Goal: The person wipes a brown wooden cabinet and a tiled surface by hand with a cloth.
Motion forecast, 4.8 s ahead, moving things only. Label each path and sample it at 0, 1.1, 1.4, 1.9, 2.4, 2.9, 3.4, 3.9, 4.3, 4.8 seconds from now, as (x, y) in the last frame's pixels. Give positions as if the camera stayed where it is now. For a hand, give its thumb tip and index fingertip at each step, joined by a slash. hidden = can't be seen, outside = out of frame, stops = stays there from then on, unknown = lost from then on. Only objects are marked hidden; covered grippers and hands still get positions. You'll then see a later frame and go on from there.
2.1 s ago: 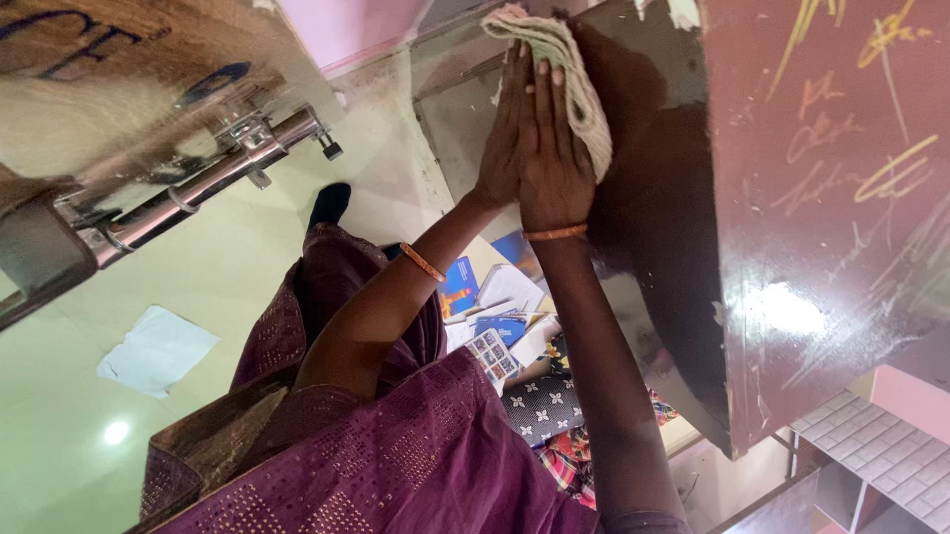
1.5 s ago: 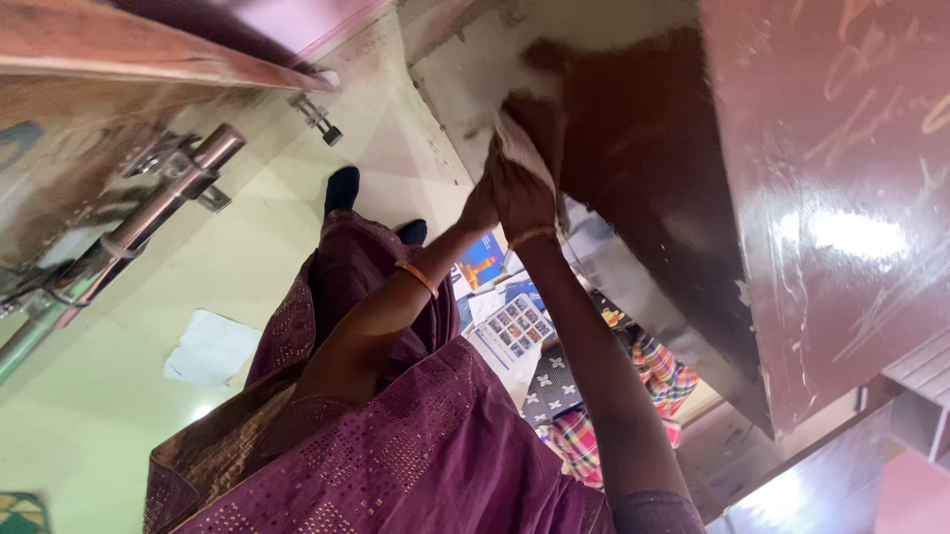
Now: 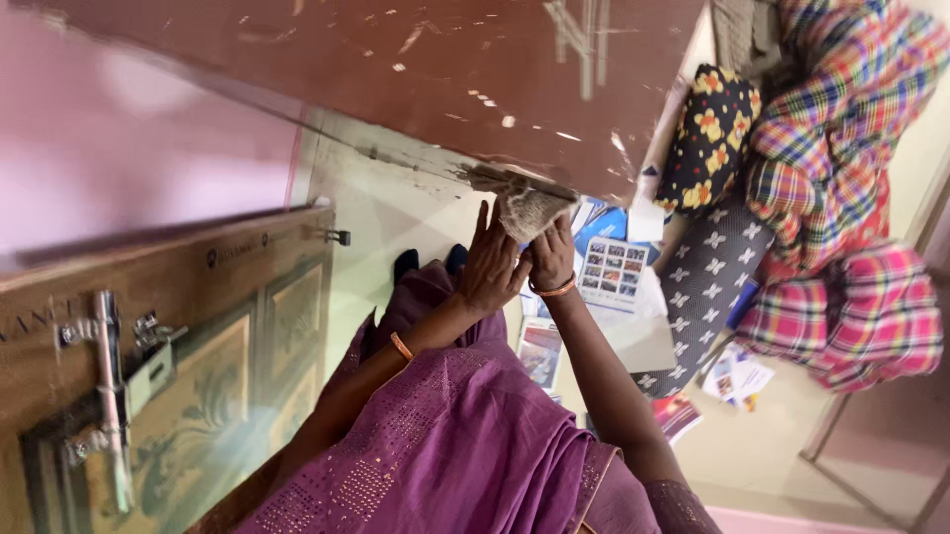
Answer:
grey-beige woven cloth: (530, 212) (727, 362) (773, 346) (881, 192) outside outside outside outside outside outside
left hand: (533, 255)/(524, 211) (674, 387)/(728, 364) (720, 371)/(773, 341) (835, 227)/(883, 182) (913, 14)/outside outside outside outside outside outside
right hand: (522, 240)/(527, 212) (667, 370)/(711, 364) (713, 361)/(756, 349) (808, 233)/(860, 203) (936, 50)/outside outside outside outside outside outside

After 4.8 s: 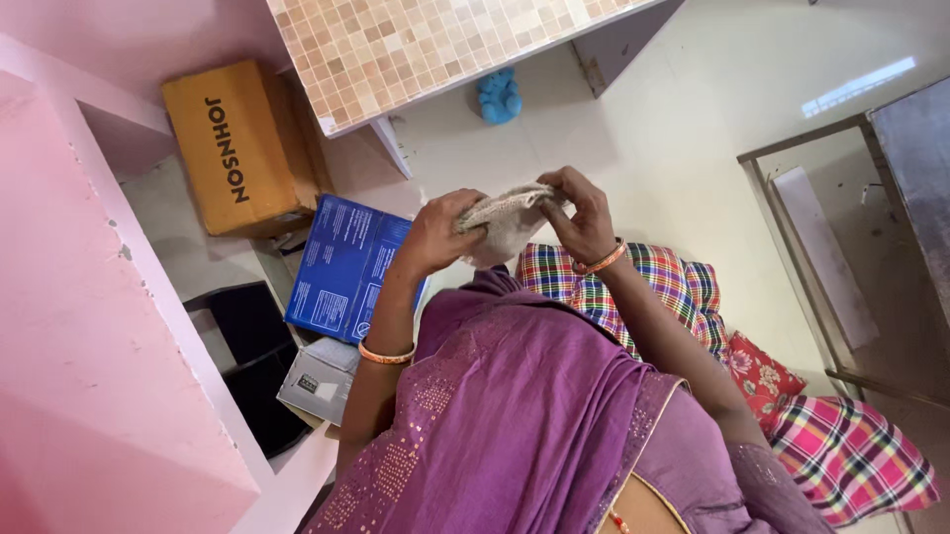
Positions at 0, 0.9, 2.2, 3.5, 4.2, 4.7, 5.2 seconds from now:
grey-beige woven cloth: (506, 221) outside outside outside outside outside outside
left hand: (482, 233)/(483, 207) outside outside outside outside outside outside
right hand: (541, 200)/(541, 184) outside outside outside outside outside outside

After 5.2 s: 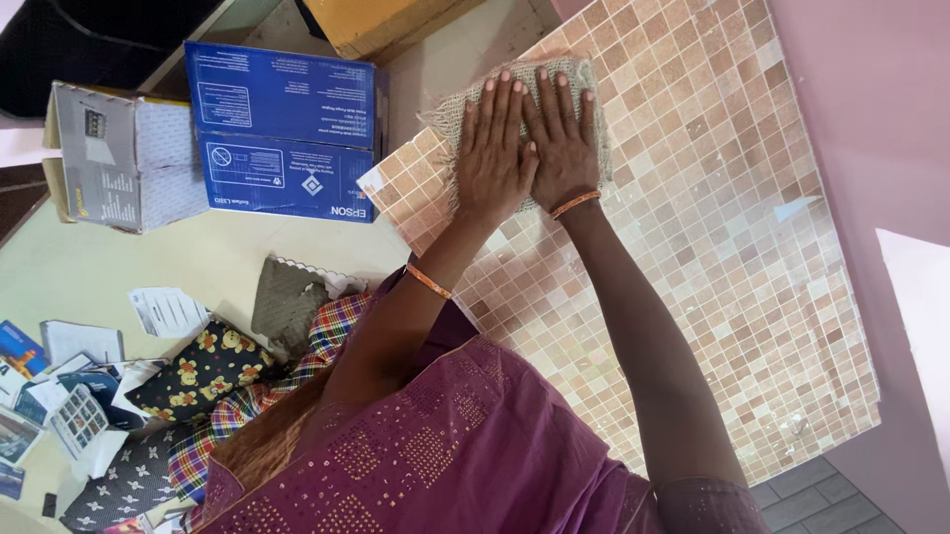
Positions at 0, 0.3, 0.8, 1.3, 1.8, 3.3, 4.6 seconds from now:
grey-beige woven cloth: (524, 135) (473, 169) (449, 198) (572, 138) (707, 123) (701, 167) (475, 245)
left hand: (529, 138)/(513, 83) (475, 177)/(449, 128) (453, 212)/(422, 167) (580, 147)/(577, 88) (723, 140)/(744, 80) (717, 175)/(743, 125) (476, 260)/(461, 215)
right hand: (526, 144)/(526, 85) (473, 181)/(461, 128) (446, 215)/(432, 166) (572, 149)/(589, 95) (705, 130)/(749, 92) (698, 169)/(742, 137) (472, 261)/(470, 215)

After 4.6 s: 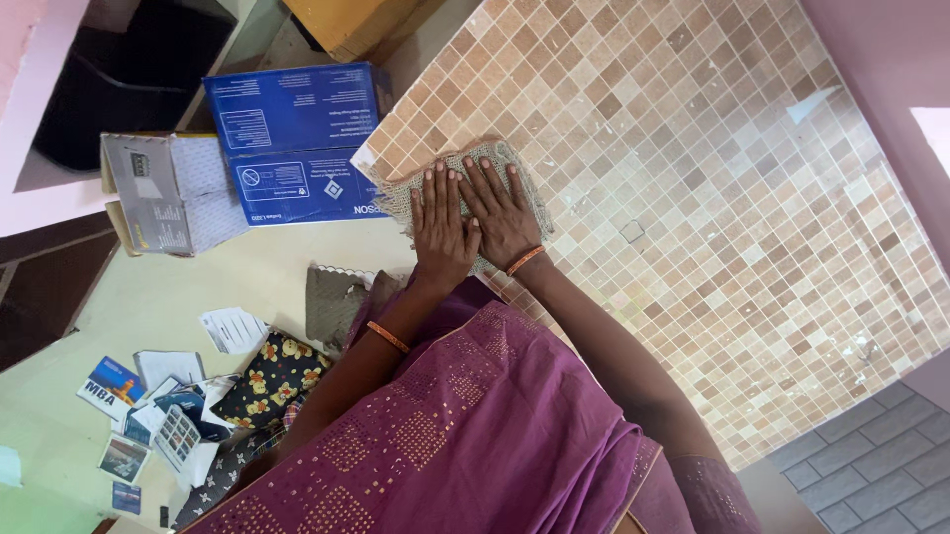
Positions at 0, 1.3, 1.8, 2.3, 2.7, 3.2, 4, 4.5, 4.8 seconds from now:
grey-beige woven cloth: (468, 200) (739, 231) (683, 220) (562, 175) (490, 196) (572, 241) (666, 369) (593, 324) (539, 278)
left hand: (469, 213)/(447, 171) (755, 253)/(789, 209) (691, 237)/(721, 191) (567, 185)/(573, 134) (489, 211)/(486, 162) (572, 259)/(598, 214) (661, 393)/(703, 371) (595, 342)/(624, 308) (542, 296)/(552, 250)
right hand: (469, 218)/(459, 173) (737, 238)/(775, 220) (677, 226)/(714, 203) (559, 187)/(580, 142) (481, 215)/(491, 167) (567, 254)/(594, 219) (650, 372)/(689, 365) (586, 334)/(615, 305) (533, 292)/(552, 253)

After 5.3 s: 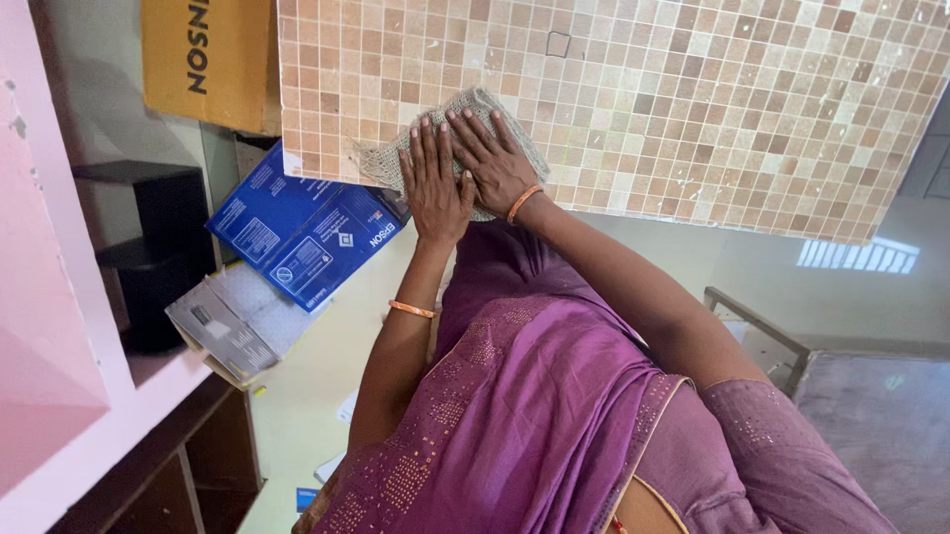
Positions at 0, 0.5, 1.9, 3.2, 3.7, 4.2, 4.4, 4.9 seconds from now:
grey-beige woven cloth: (460, 153) (564, 170) (873, 186) outside outside outside outside outside
left hand: (470, 167)/(439, 124) (567, 186)/(564, 135) (869, 202)/(889, 159) outside outside outside outside outside
right hand: (457, 175)/(443, 127) (554, 187)/(564, 140) (849, 194)/(889, 161) outside outside outside outside outside

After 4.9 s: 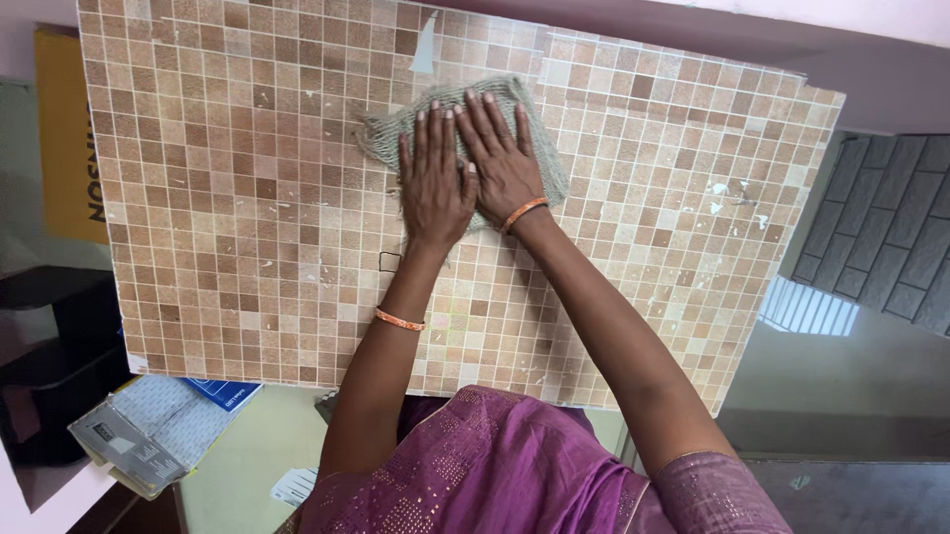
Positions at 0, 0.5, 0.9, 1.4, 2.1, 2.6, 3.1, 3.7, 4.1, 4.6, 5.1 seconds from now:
grey-beige woven cloth: (466, 150) (650, 191) (724, 258) (675, 271) (421, 196) (320, 255) (488, 299) (674, 349) (697, 372) (590, 361) (393, 335)
left hand: (470, 160)/(444, 111) (657, 204)/(662, 150) (732, 273)/(751, 223) (681, 285)/(694, 238) (418, 206)/(400, 158) (319, 273)/(284, 234) (488, 316)/(477, 269) (682, 365)/(699, 322) (697, 391)/(719, 352) (588, 376)/(596, 335) (392, 348)/(373, 306)
right hand: (466, 158)/(458, 103) (646, 196)/(669, 149) (715, 254)/(755, 223) (666, 269)/(700, 235) (418, 200)/(417, 148) (318, 273)/(298, 226) (480, 303)/(488, 262) (668, 345)/(701, 319) (688, 372)/(725, 350) (581, 357)/(607, 326) (391, 338)/(387, 295)

